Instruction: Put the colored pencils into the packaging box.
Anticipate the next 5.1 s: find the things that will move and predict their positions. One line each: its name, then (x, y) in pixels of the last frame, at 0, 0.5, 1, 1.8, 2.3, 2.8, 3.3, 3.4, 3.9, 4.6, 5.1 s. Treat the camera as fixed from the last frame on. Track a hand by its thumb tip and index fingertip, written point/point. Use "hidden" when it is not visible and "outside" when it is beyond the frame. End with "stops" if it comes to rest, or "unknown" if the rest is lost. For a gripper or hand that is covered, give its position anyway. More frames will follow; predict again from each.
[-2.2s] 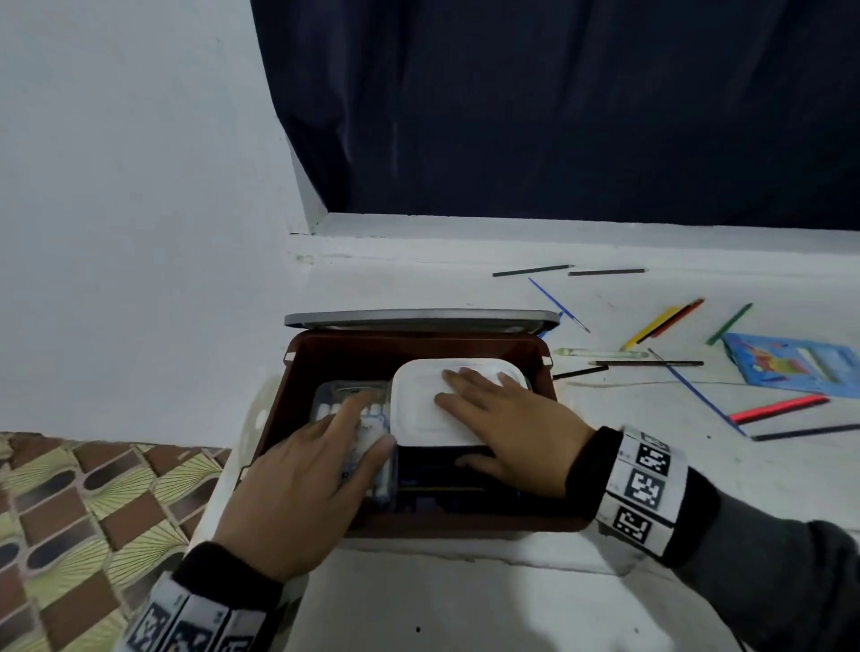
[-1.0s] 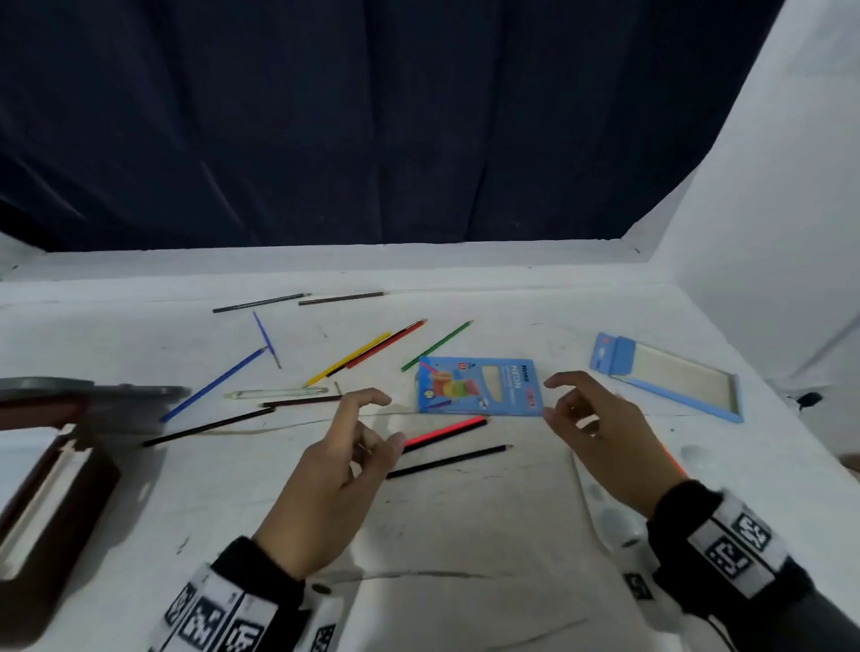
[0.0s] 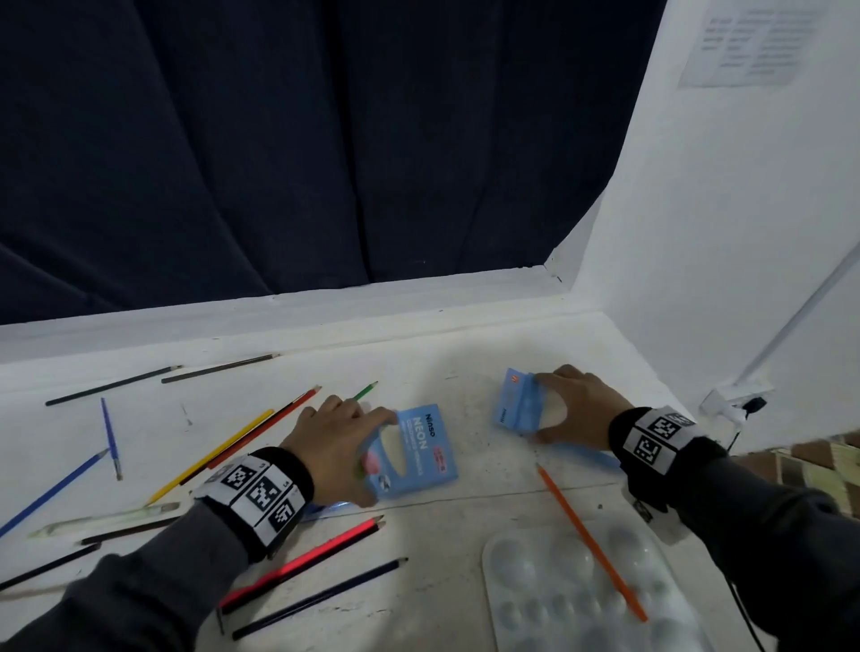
blue Neon pencil box sleeve: (383, 460) (179, 504) outside outside outside outside outside outside outside outside outside
blue pencil box inner tray: (554, 414) (395, 473) (279, 612) (233, 638) (232, 636) (246, 650) outside outside outside outside outside
left hand: (377, 495)/(395, 417) (211, 567)/(149, 487) outside outside outside outside outside outside outside outside outside
right hand: (529, 435)/(534, 373) (337, 494)/(356, 398) (182, 593)/(244, 530) outside/(176, 583) outside/(193, 571) outside/(233, 566) outside/(190, 634) outside/(184, 649) outside outside outside

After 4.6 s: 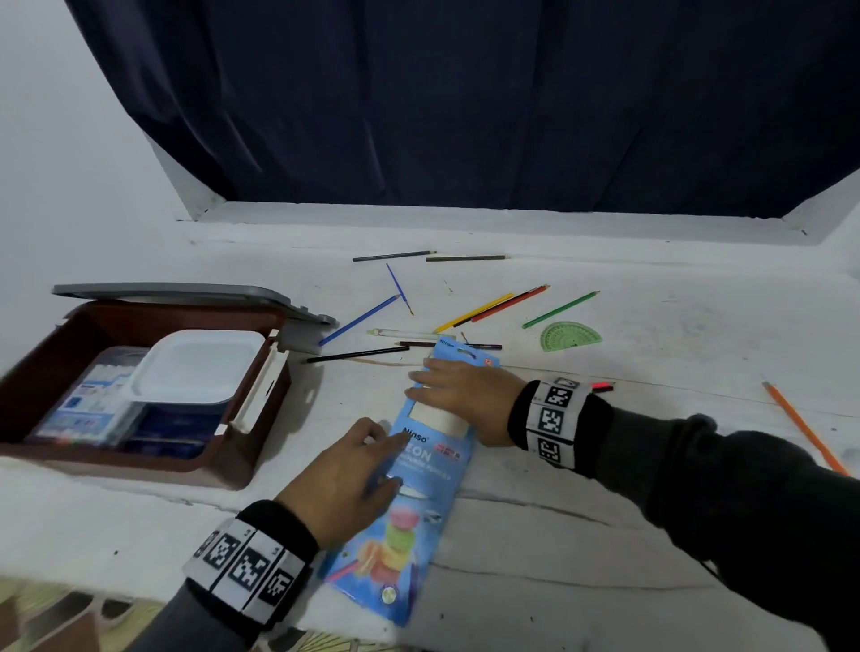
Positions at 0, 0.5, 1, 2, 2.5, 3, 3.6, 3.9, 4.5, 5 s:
blue Neon pencil box sleeve: (400, 514) (455, 531) (472, 519) (481, 507) stops
blue pencil box inner tray: (450, 397) (442, 402) (461, 388) (477, 383) stops
neon pink pencil: (601, 384) (601, 384) (601, 384) (603, 374) (636, 379) (644, 319) (457, 349) (465, 372) (472, 357) (453, 367)
dark navy pencil: (586, 407) (586, 407) (586, 407) (641, 370) (770, 359) (727, 382) (520, 348) (490, 359) (486, 364) (487, 377)
left hand: (401, 478)/(412, 432) (417, 479)/(428, 450) (434, 449)/(440, 424) (538, 392)/(540, 379) (560, 388)/(556, 387) (569, 341)/(562, 350) (452, 373)/(446, 379) (467, 391)/(460, 390) (470, 357)/(466, 361) (471, 380)/(448, 381)
right hand: (468, 422)/(410, 384) (469, 442)/(473, 431) (482, 444)/(484, 425) (631, 405)/(620, 387) (700, 394)/(692, 373) (666, 385)/(655, 398) (510, 350)/(505, 368) (478, 363)/(485, 379) (479, 362)/(485, 372) (476, 377)/(484, 363)

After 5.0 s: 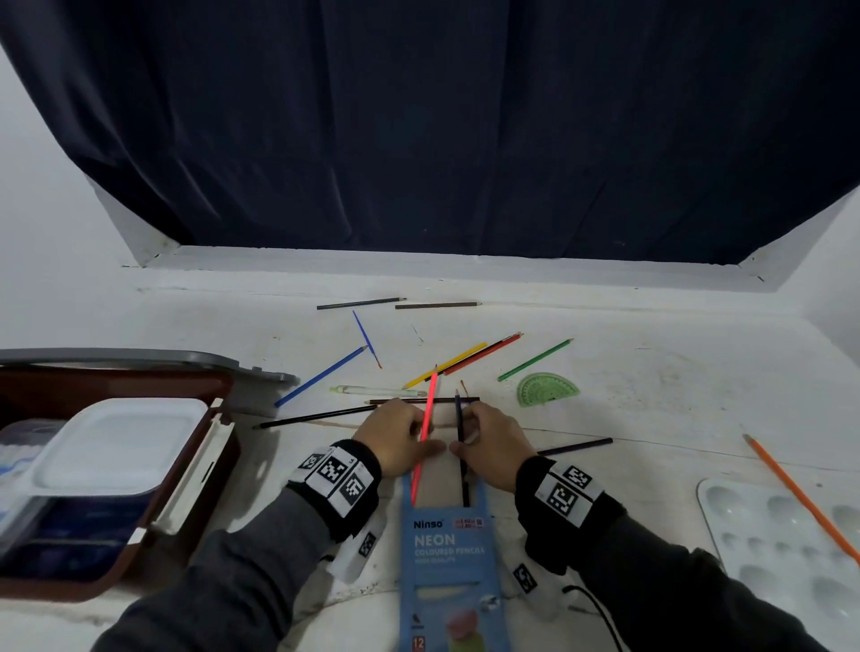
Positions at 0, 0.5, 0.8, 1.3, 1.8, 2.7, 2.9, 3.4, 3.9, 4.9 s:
neon pink pencil: (425, 437) (410, 441) (414, 450) (411, 462) (411, 484) (410, 477) stops
dark navy pencil: (462, 448) (447, 462) (441, 466) (423, 471) (418, 505) (421, 507) (421, 507) (421, 507) (421, 507) hidden
dark purple pencil: (571, 446) (571, 446) (571, 446) (571, 446) (571, 446) (551, 463) (561, 442) (524, 474) (532, 428) (473, 463)
black pencil: (316, 415) (316, 415) (316, 415) (316, 415) (316, 415) (316, 415) (333, 413) (336, 431) (350, 436) (425, 476)
left hand: (445, 444)/(420, 446) (432, 491)/(412, 418) (424, 498)/(422, 441) (406, 518)/(401, 449) (415, 549)/(410, 473) (389, 467)/(394, 450) (334, 432)/(329, 414) (323, 427)/(320, 414) (338, 439)/(340, 441) (443, 485)/(453, 426)
right hand: (450, 440)/(458, 423) (436, 464)/(437, 442) (430, 482)/(427, 446) (421, 489)/(414, 461) (427, 517)/(426, 518) (566, 448)/(559, 454) (567, 438)/(570, 447) (526, 447)/(514, 435) (514, 421)/(512, 443) (457, 449)/(471, 468)

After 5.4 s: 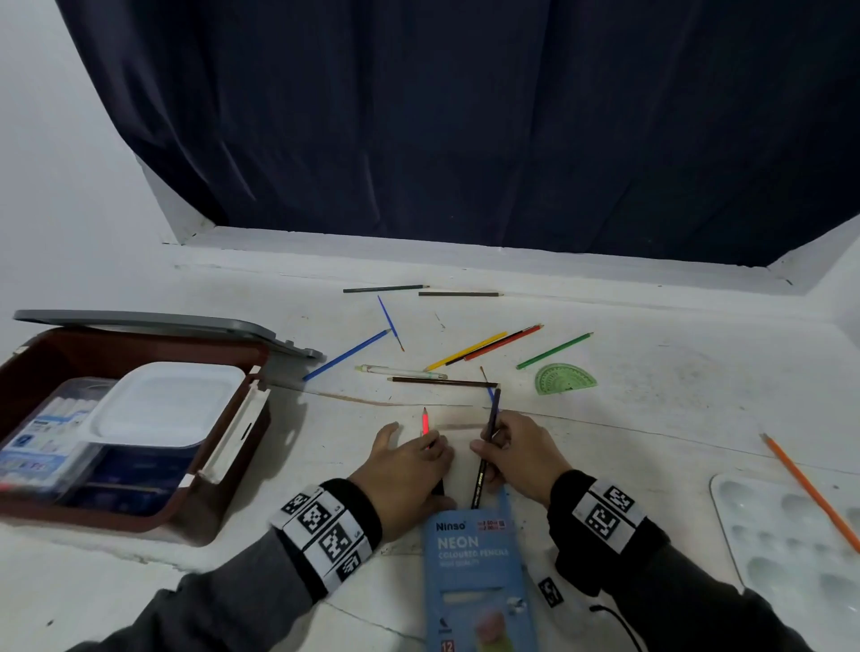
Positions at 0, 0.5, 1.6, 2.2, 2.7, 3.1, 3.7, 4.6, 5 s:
dark purple pencil: (486, 448) (461, 464) (451, 486) hidden hidden hidden hidden hidden hidden
dark brown pencil: (445, 382) (445, 382) (445, 382) (459, 387) (679, 392) (703, 461) (722, 449) (471, 466) (432, 439)
orange pencil: (813, 491) (813, 491) (813, 491) (813, 491) (835, 501) (836, 517) (847, 482) (605, 456) (539, 440)
left hand: (455, 496)/(452, 441) (430, 510)/(433, 446) (457, 452)/(446, 447) (483, 390)/(482, 379) (711, 397)/(712, 392) (717, 476)/(741, 462) (724, 501)/(738, 478) (498, 496)/(489, 476) (446, 460)/(438, 457)
right hand: (472, 442)/(488, 441) (465, 460)/(457, 424) (470, 472)/(457, 464) (688, 471)/(680, 456) (794, 465)/(783, 430) (822, 484)/(783, 467) (825, 465)/(819, 436) (614, 432)/(615, 415) (552, 416)/(550, 400)

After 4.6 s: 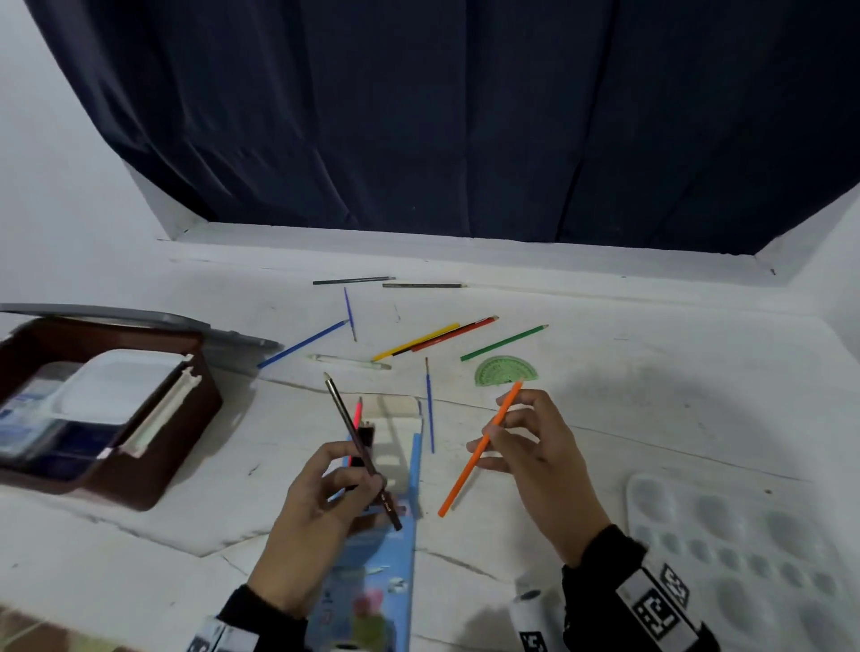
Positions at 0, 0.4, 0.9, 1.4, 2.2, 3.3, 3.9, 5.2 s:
dark brown pencil: (363, 452) (337, 425) (369, 432) (363, 454) stops
orange pencil: (481, 448) (427, 430) (403, 429) (396, 443) (373, 455) stops
blue pencil: (304, 343) (304, 343) (304, 343) (304, 343) (304, 343) (304, 343) (330, 327) (313, 395)
green pencil: (504, 343) (504, 343) (504, 343) (504, 343) (504, 343) (499, 345) (433, 320) (426, 409)
left hand: (375, 480)/(370, 462) (342, 445)/(337, 442) (376, 450)/(359, 442) (365, 490)/(387, 438) (356, 492)/(375, 435) (353, 495)/(369, 435) (331, 332)/(334, 320) (298, 378)/(303, 363)
right hand: (496, 425)/(498, 409) (443, 407)/(442, 392) (407, 406)/(410, 388) (395, 438)/(392, 388) (371, 479)/(370, 481) (474, 358)/(471, 359) (430, 322)/(421, 319) (446, 378)/(420, 356)

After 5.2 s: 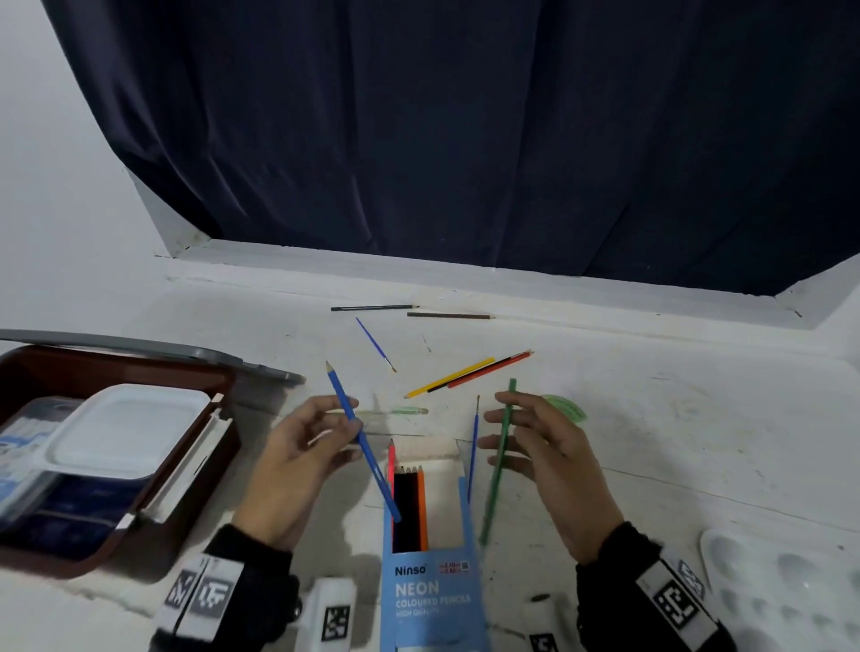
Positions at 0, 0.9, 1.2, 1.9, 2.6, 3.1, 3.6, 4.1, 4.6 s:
blue pencil: (364, 442) (428, 473) (429, 502) stops
green pencil: (499, 461) (476, 446) (467, 458) (434, 485) (434, 509) (408, 509) (381, 509) stops
clear case of markers: (24, 454) (24, 454) (24, 454) (24, 454) (24, 454) (24, 454) (50, 451) (84, 444) (62, 426)
left hand: (356, 426)/(359, 407) (435, 456)/(428, 431) (443, 504)/(426, 459) (425, 556)/(415, 505) (412, 551)/(412, 506) (87, 525)/(83, 517) outside/(22, 449) (29, 513)/(59, 421) outside/(42, 392)
right hand: (522, 427)/(494, 402) (457, 478)/(457, 498) (449, 488)/(458, 487) (438, 498)/(432, 451) (440, 521)/(450, 537) (263, 513)/(256, 508) (61, 471)/(80, 430) (97, 487)/(111, 445) (104, 456)/(108, 431)

